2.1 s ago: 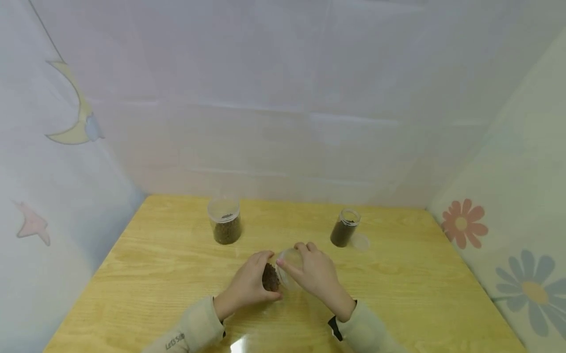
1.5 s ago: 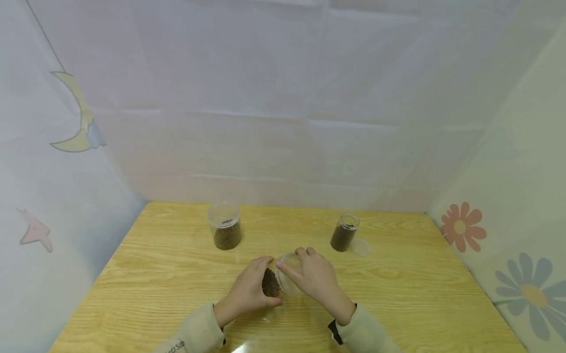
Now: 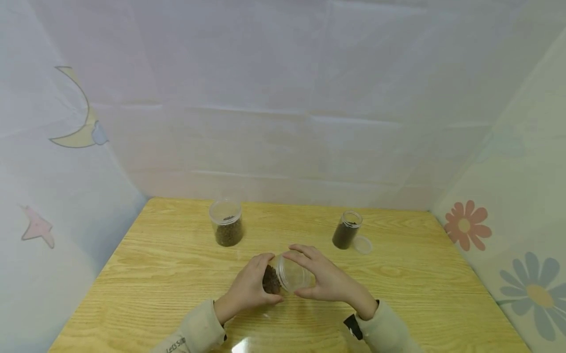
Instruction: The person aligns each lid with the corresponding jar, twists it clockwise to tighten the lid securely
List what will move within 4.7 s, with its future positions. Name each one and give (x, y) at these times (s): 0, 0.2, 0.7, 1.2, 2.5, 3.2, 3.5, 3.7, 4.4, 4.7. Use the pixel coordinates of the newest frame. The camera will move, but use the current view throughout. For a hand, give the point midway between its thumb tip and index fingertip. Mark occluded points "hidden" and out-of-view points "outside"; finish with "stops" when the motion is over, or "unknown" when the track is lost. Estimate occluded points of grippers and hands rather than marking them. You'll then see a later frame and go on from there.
right hand: (294, 275) (293, 273) (293, 271) (292, 267) (298, 260) (295, 269) (296, 275) stops

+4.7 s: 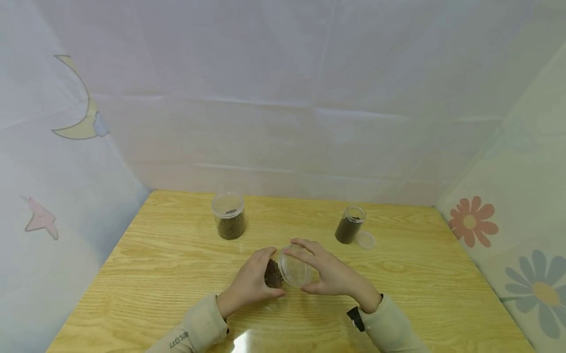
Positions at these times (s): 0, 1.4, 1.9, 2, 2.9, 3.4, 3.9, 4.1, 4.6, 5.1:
right hand: (298, 271) (296, 260) (299, 258) (299, 258) (302, 263) (298, 256) (295, 276) stops

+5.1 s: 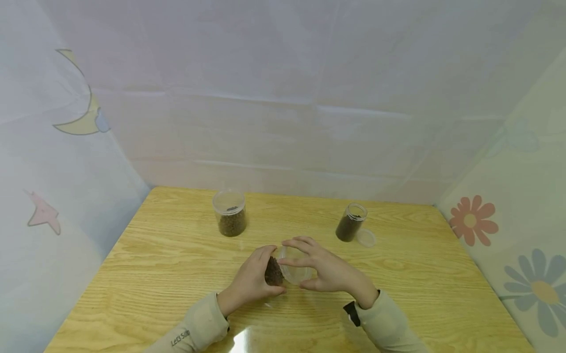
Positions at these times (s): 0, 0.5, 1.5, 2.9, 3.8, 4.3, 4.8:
right hand: (294, 276) (294, 274) (292, 265) (293, 249) (295, 244) (293, 261) (296, 269)

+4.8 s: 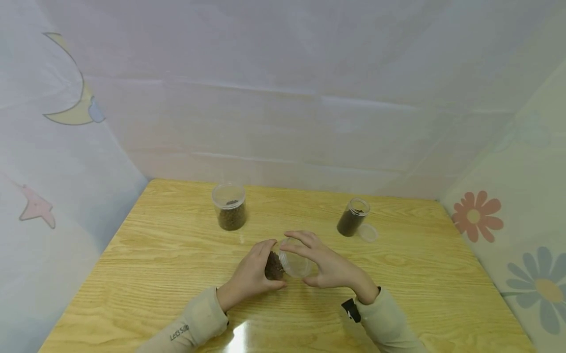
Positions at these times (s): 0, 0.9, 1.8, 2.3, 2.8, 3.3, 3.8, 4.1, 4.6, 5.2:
right hand: (298, 266) (296, 262) (293, 251) (294, 249) (296, 249) (298, 257) (298, 267) (298, 267) (296, 263) (295, 255)

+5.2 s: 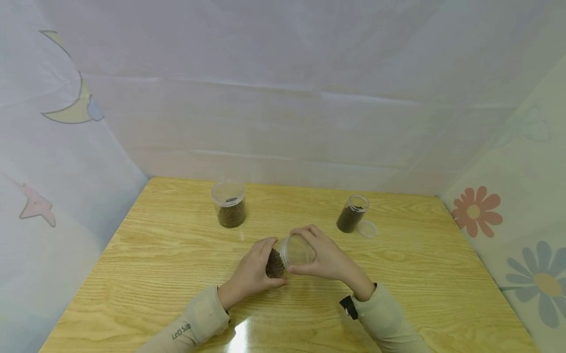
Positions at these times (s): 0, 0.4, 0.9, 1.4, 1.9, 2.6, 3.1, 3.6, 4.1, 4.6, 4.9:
right hand: (294, 252) (295, 250) (294, 254) (297, 264) stops

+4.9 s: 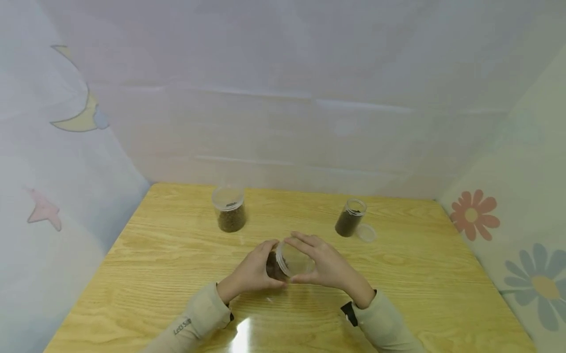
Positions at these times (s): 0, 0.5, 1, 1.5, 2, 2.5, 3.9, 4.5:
clear plastic jar of brown grains: (278, 265) (282, 259) (282, 255) (280, 244) (279, 223) (285, 214) (281, 211) (280, 211)
large clear plastic screw lid: (295, 257) (291, 247) (287, 241) (282, 230) (279, 211) (285, 201) (281, 197) (280, 197)
left hand: (289, 265) (292, 255) (290, 251) (287, 238) (285, 219) (291, 210) (286, 206) (280, 207)
right hand: (294, 262) (306, 249) (322, 250) (326, 256) (332, 262) (336, 265) (341, 268) (340, 268)

